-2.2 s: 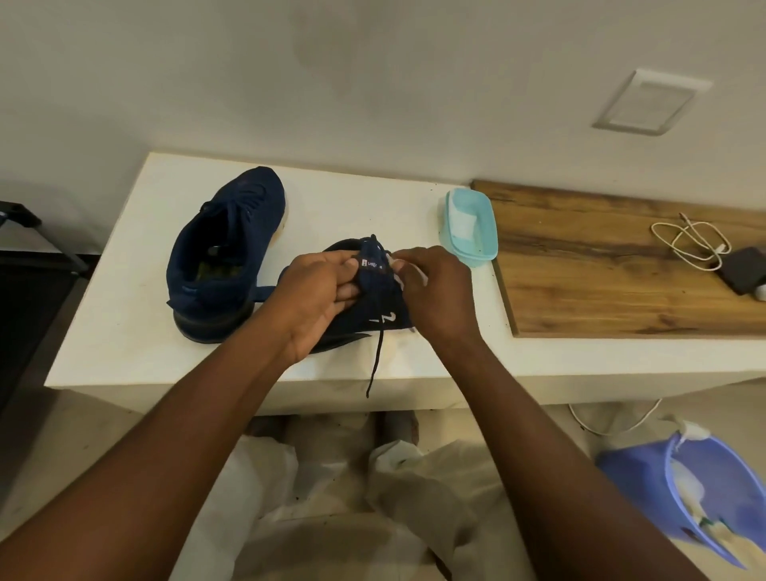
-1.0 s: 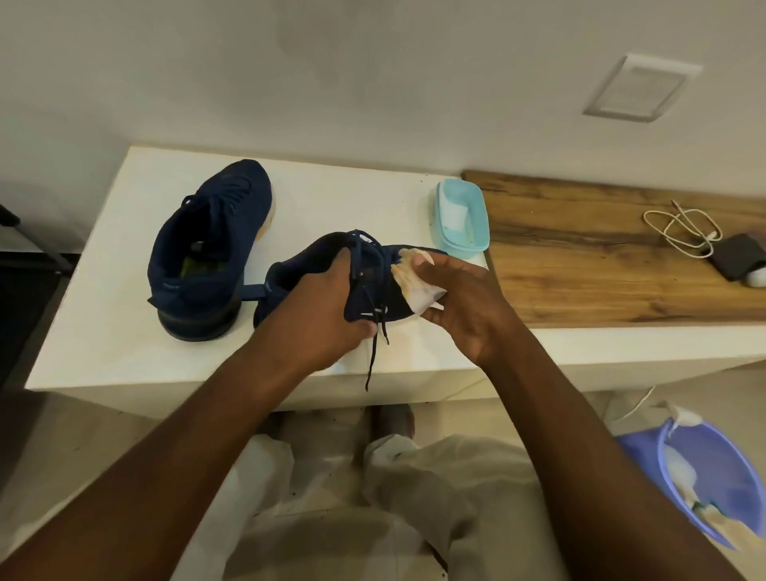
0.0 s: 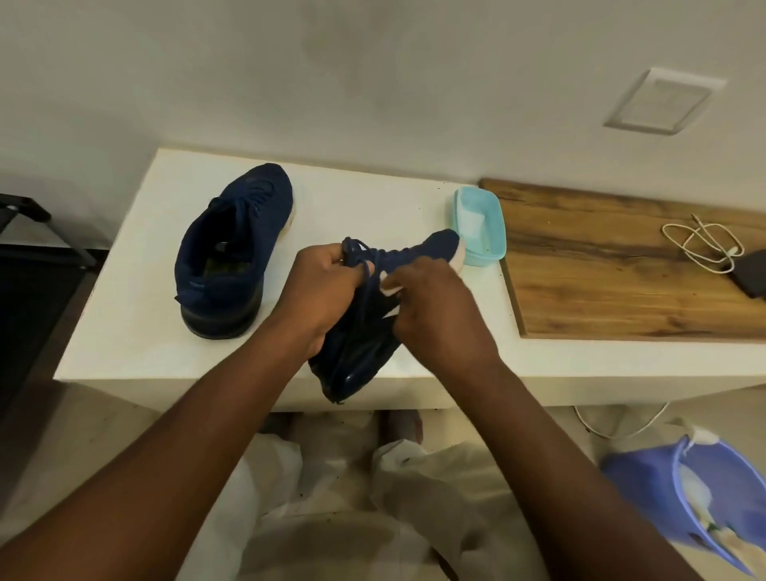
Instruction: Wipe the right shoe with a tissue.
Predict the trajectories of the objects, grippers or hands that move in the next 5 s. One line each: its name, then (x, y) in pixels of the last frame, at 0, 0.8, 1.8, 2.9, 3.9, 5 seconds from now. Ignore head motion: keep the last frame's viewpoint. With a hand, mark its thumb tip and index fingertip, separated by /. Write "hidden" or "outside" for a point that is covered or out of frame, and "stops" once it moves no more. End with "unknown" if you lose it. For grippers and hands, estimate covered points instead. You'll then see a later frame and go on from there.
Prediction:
navy blue sneaker: (381, 305) (384, 298) (368, 291) (358, 288) (368, 284) (356, 281)
crumpled white tissue: (388, 283) (412, 271) (342, 293) (356, 293) (391, 287) (348, 327)
left hand: (374, 265)/(384, 259) (371, 256)/(381, 250) (345, 234)/(366, 253) (337, 245)/(353, 252) (381, 271)/(350, 246) (352, 273)/(350, 272)
right hand: (396, 313)/(379, 283) (424, 289)/(412, 266) (359, 305)/(339, 290) (372, 313)/(351, 295) (402, 291)/(392, 274) (346, 340)/(328, 327)

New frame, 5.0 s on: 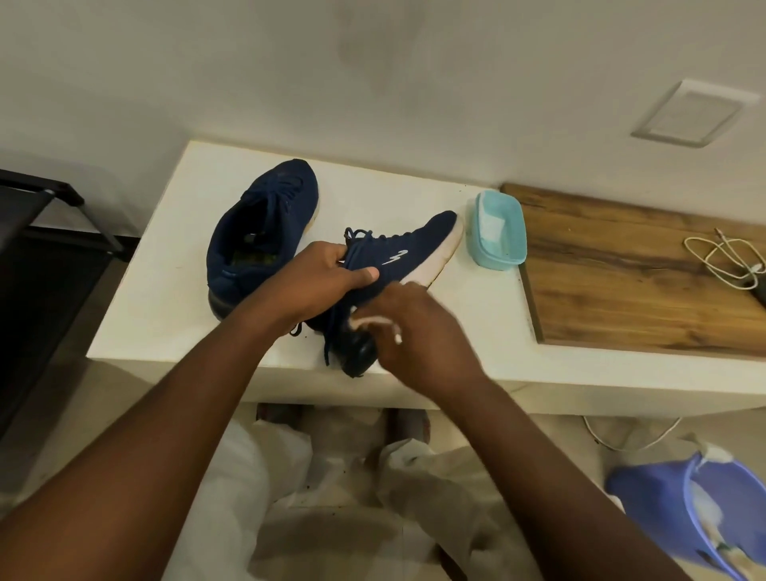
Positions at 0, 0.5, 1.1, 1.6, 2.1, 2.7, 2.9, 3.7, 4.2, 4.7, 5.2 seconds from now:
navy blue sneaker: (381, 278) (382, 285) (397, 307) (396, 307) (393, 311) (391, 311) (392, 311) (387, 315) (383, 328) stops
crumpled white tissue: (372, 322) (424, 252) (425, 306) (478, 289) (452, 282) (468, 268) (487, 269) (437, 263) (434, 269) (431, 277) (406, 267)
left hand: (377, 270)/(375, 269) (379, 271)/(376, 259) (405, 325)/(398, 261) (442, 325)/(446, 289) (446, 322)/(440, 297) (445, 325)/(439, 298) (444, 345)/(440, 299) (437, 347)/(435, 314) (375, 292)/(389, 265) (379, 276)/(385, 266) (377, 274)/(377, 265)
right hand: (370, 335)/(352, 321) (440, 259)/(425, 248) (423, 313)/(415, 311) (475, 289)/(470, 286) (453, 291)/(440, 285) (478, 273)/(470, 260) (485, 275)/(483, 259) (449, 271)/(434, 260) (431, 286)/(404, 275) (434, 276)/(413, 271) (406, 270)/(381, 263)

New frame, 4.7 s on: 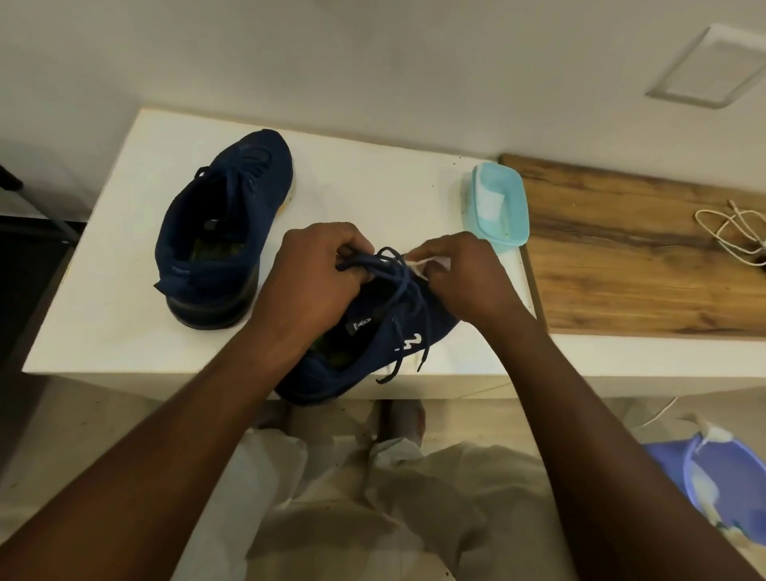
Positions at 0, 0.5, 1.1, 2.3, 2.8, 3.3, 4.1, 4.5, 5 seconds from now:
navy blue sneaker: (373, 323) (369, 326) (374, 316) (375, 314) (378, 296) (379, 293) (372, 284) (369, 282) (377, 287)
crumpled white tissue: (424, 265) (395, 255) (432, 252) (427, 252) (446, 259) (435, 265) (385, 259) (408, 250) (434, 253)
left hand: (365, 266)/(371, 254) (362, 264)/(360, 254) (372, 258)/(357, 255) (371, 259)/(358, 256) (380, 236)/(380, 218) (401, 273)/(401, 257) (376, 258)/(393, 246) (371, 255)/(382, 242) (382, 259)/(389, 242)
right hand: (427, 264)/(403, 258) (395, 259)/(365, 252) (433, 258)/(410, 247) (430, 257)/(404, 250) (443, 253)/(434, 245) (432, 265)/(421, 257) (387, 260)/(369, 249) (415, 251)/(400, 251) (438, 260)/(429, 245)

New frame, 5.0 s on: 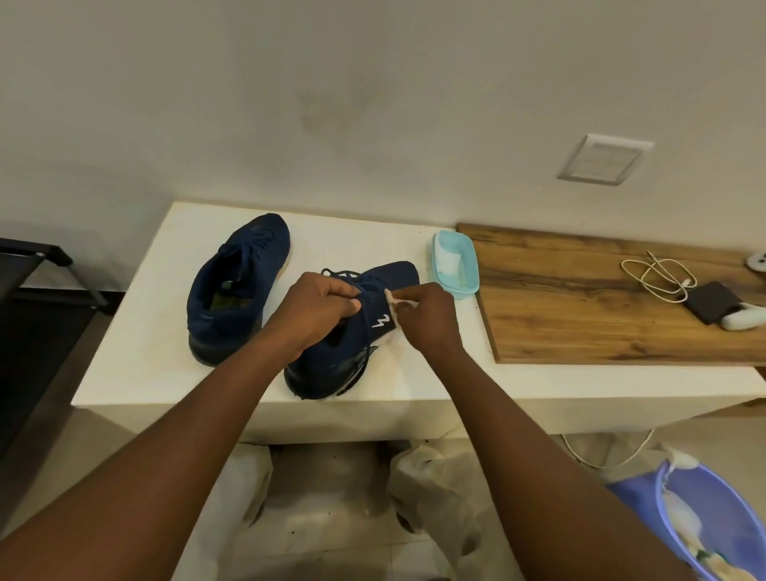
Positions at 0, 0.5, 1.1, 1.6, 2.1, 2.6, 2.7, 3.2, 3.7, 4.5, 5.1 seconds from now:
navy blue sneaker: (353, 326) (352, 327) (366, 313) (388, 302) (370, 287) (372, 289) (374, 289) (359, 292) (351, 289) (360, 294) (377, 261)
crumpled white tissue: (397, 300) (387, 304) (376, 327) (414, 289) (380, 295) (386, 330) (397, 320) (360, 339) (352, 368) (387, 330) (402, 286)
left hand: (356, 304)/(361, 292) (361, 342)/(363, 319) (362, 352)/(362, 327) (387, 294)/(364, 291) (354, 287)/(331, 292) (355, 302)/(342, 307) (356, 307)/(339, 308) (364, 308)/(338, 301) (352, 309)/(335, 292) (367, 315)/(333, 269) (379, 260)/(393, 265)
right hand: (400, 304)/(394, 293) (386, 306)/(379, 299) (382, 329)/(366, 317) (422, 294)/(412, 279) (394, 301)/(382, 291) (392, 337)/(381, 323) (402, 326)/(392, 314) (360, 337)/(350, 331) (360, 373)/(343, 361) (380, 333)/(375, 324) (395, 292)/(392, 268)

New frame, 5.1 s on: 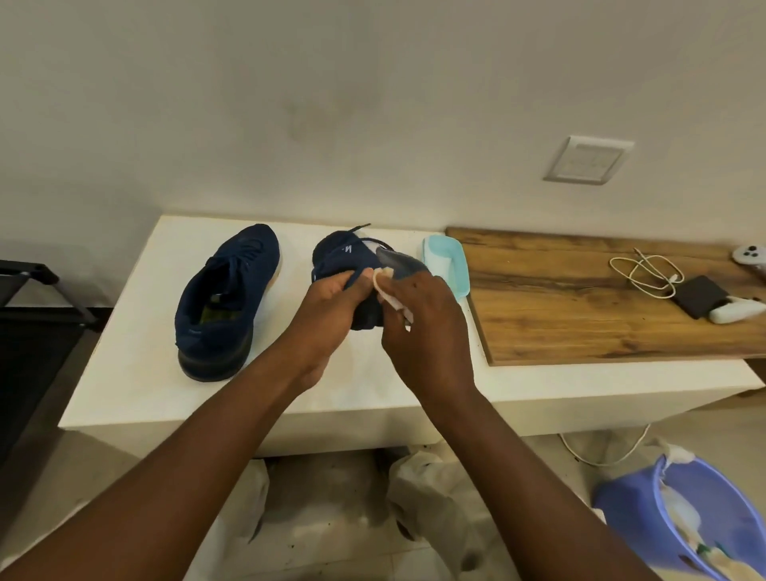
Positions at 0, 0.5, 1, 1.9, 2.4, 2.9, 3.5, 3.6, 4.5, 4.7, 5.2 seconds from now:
navy blue sneaker: (365, 270) (377, 252) (375, 290) (373, 285) (373, 278) (372, 279) (345, 274) (346, 297) (348, 315) stops
crumpled white tissue: (390, 294) (397, 267) (399, 252) (382, 243) (360, 259) (387, 236) (366, 281) (371, 254) (374, 229) (364, 264) (375, 239)
left hand: (367, 268)/(382, 273) (370, 236)/(385, 244) (369, 242)/(381, 241) (347, 265)/(382, 254) (340, 261)/(375, 250) (339, 256)/(377, 247) (270, 204)/(347, 212) (269, 201)/(345, 213) (338, 250)/(355, 241) (333, 249)/(352, 240) (327, 244)/(347, 242)
right hand: (383, 300)/(380, 276) (404, 279)/(392, 252) (414, 270)/(401, 242) (388, 257)/(365, 244) (376, 280)/(355, 253) (400, 267)/(386, 228) (384, 304)/(352, 269) (405, 265)/(382, 235) (386, 256)/(374, 220) (366, 289)/(353, 250) (393, 257)/(378, 224)

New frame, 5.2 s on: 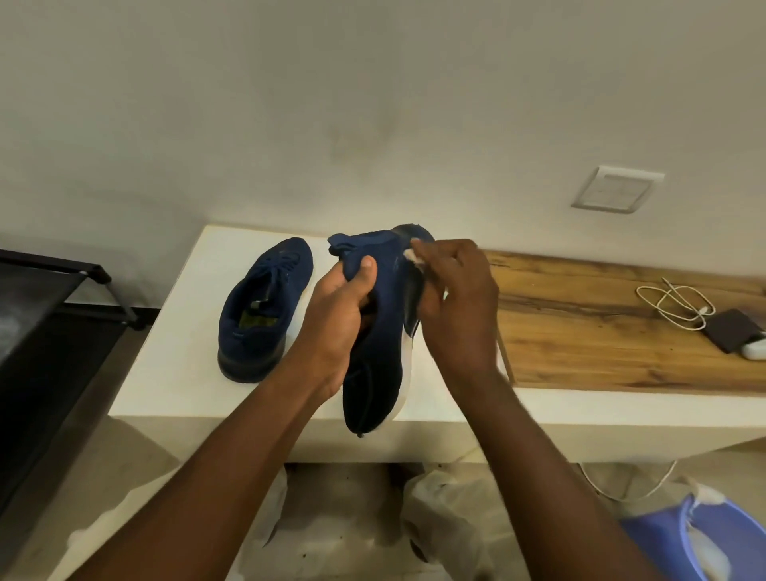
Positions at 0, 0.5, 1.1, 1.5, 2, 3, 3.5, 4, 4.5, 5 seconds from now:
navy blue sneaker: (383, 323) (378, 323) (368, 321) (368, 319) (365, 317) (369, 359) (366, 368) (372, 373) (377, 380) (377, 383)
crumpled white tissue: (414, 258) (409, 284) (395, 277) (371, 291) (377, 309) (363, 336) (350, 356) (385, 322) (374, 328) (369, 375)
left hand: (370, 260)/(386, 259) (356, 251)/(377, 252) (344, 248)/(365, 250) (347, 250)/(371, 256) (341, 245)/(365, 253) (361, 292)/(364, 304) (347, 299)/(358, 305) (347, 304)/(358, 308) (352, 309)/(369, 316) (347, 311)/(361, 316)
right hand: (430, 276)/(417, 244) (410, 297)/(404, 275) (404, 281)/(397, 264) (369, 289)/(354, 277) (380, 310)/(364, 297) (356, 329)/(341, 333) (369, 357)/(346, 351) (393, 320)/(380, 314) (385, 329)/(366, 322) (374, 373)/(352, 369)

